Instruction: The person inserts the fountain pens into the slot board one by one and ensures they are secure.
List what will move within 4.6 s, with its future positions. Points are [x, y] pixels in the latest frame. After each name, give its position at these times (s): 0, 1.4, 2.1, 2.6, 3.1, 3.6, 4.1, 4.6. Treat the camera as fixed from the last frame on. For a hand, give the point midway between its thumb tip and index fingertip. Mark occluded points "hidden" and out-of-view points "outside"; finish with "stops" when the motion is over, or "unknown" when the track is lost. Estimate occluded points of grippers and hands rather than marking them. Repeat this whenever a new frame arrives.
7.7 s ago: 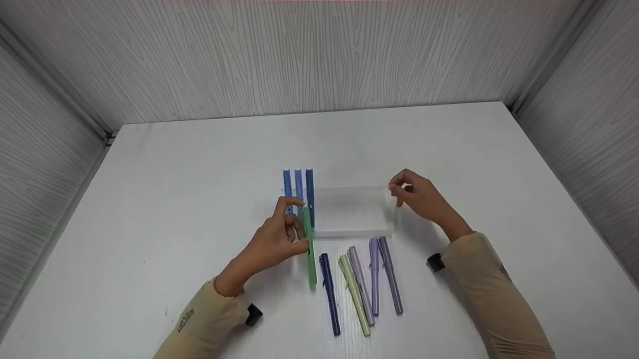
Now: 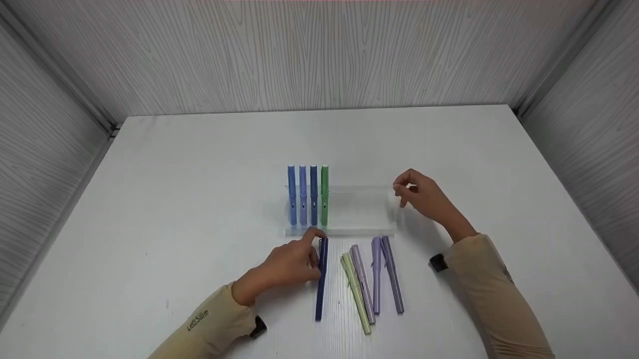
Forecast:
navy fountain pen: [321, 278] [328, 237] [330, 215] [337, 202] stops
left hand: [317, 250] [322, 214] [326, 194] [331, 183] [329, 177] [331, 179] stops

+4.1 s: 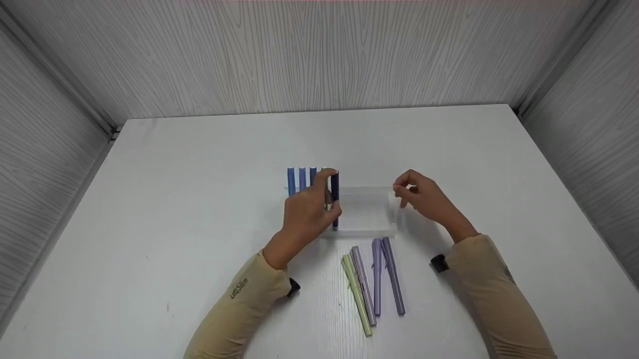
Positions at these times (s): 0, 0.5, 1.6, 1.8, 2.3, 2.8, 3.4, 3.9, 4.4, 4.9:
left hand: [331, 181] [331, 182] [336, 190] [341, 203] [350, 239] [350, 252] [347, 262] [345, 265] stops

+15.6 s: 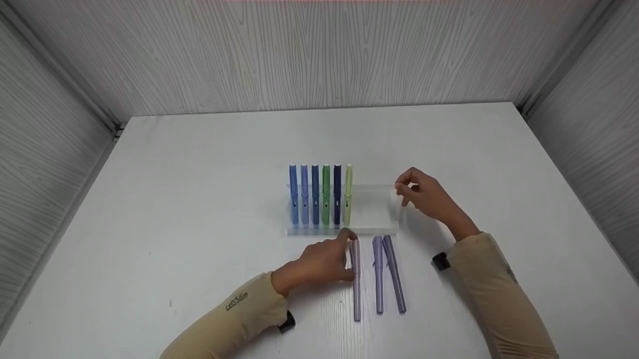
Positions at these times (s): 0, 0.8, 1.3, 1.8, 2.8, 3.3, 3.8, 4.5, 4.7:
pale lilac fountain pen: [356, 280] [355, 269] [357, 256] [359, 241] [358, 219] [357, 206] [358, 196] stops
left hand: [350, 252] [352, 238] [352, 227] [351, 215] [352, 200] [352, 189] [354, 181] stops

